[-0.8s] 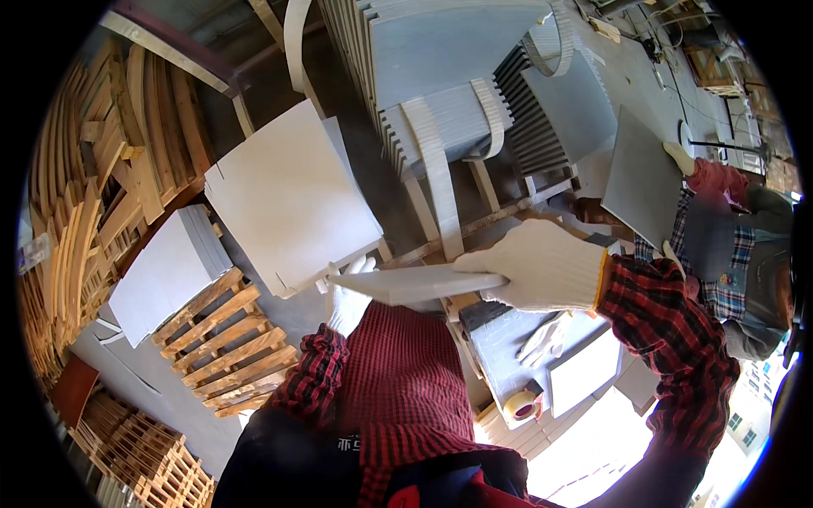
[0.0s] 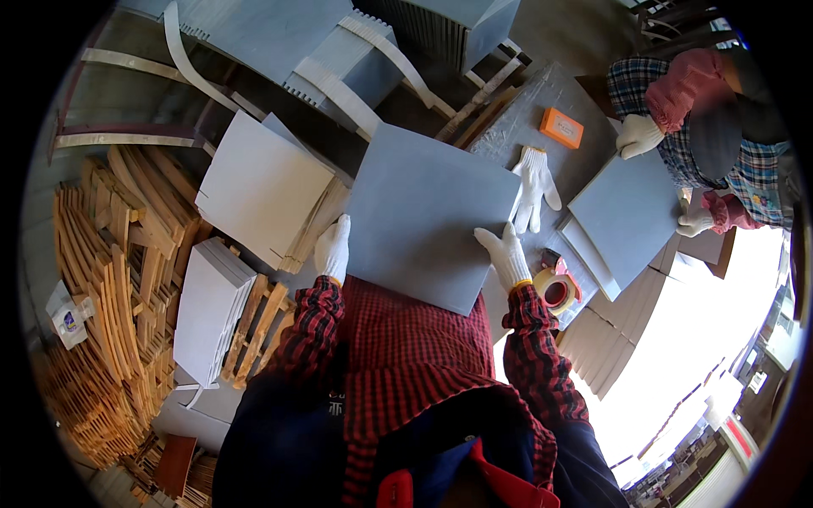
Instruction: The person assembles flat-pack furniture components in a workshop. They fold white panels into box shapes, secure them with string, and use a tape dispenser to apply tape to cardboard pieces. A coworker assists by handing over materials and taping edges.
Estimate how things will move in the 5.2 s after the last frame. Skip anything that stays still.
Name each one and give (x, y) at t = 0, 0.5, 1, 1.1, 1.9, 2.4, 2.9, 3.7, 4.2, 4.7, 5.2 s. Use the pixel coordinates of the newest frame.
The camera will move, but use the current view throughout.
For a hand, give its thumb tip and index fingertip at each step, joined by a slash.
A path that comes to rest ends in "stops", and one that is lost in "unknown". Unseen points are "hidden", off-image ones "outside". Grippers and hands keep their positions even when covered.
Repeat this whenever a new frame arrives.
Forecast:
gray square panel: (426, 216) (423, 215) (423, 216) (432, 213) (458, 200) (449, 198) (451, 201) stops
loose white work glove: (533, 185) (525, 185) (553, 200) (514, 229) (425, 156) (502, 228) (439, 262) (401, 258) (404, 256) (496, 285) (523, 292)
left hand: (341, 217)/(346, 232) (342, 219)/(346, 224) (343, 224)/(339, 225) (356, 217)/(351, 220) (336, 208)/(358, 199) (349, 208)/(365, 201) (351, 203)/(369, 201) (342, 218)/(367, 230) (352, 221)/(372, 235) (372, 229)/(374, 227) (387, 260)/(385, 233)
right hand: (478, 231)/(490, 221) (527, 187)/(533, 172) (566, 186)/(561, 174) (525, 220)/(526, 204) (380, 169)/(387, 143) (467, 229)/(478, 204) (411, 274)/(412, 254) (386, 276)/(371, 256) (389, 278)/(368, 257) (483, 300)/(467, 282) (529, 293)/(527, 274)

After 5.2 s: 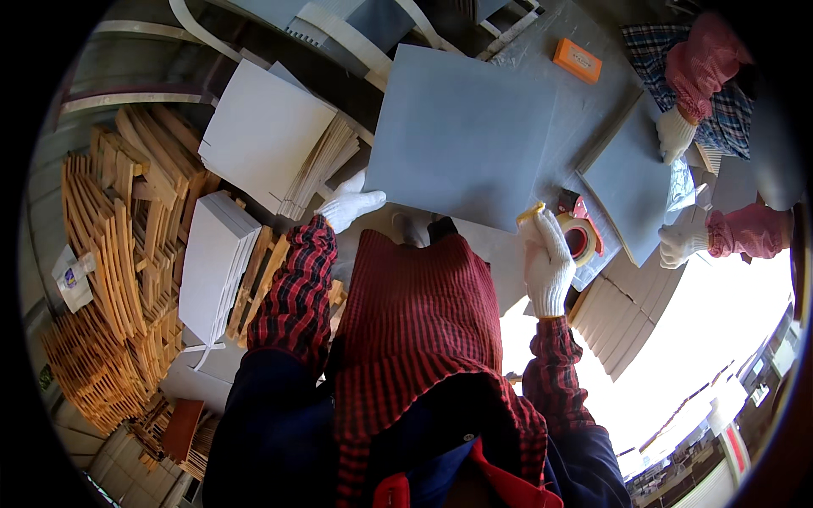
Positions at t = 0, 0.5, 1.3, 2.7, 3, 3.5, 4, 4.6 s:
gray square panel: (460, 137) (452, 142) (408, 135) (596, 243) (614, 249) (657, 330) (675, 252) (643, 187)
loose white work glove: (536, 239) (537, 68) (544, 86) stops
left hand: (382, 195)/(383, 169) (376, 172)/(385, 161) (338, 85)/(347, 105) (582, 162)/(560, 157) (601, 181)/(585, 179) (632, 186)/(647, 224) (647, 170)/(635, 152) (632, 138)/(626, 131)
right hand: (542, 240)/(540, 216) (546, 86)/(534, 63) (484, 170)/(505, 180) (630, 313)/(617, 303) (646, 310)/(631, 299) (682, 369)/(687, 341) (710, 321)/(722, 301) (671, 241)/(669, 236)

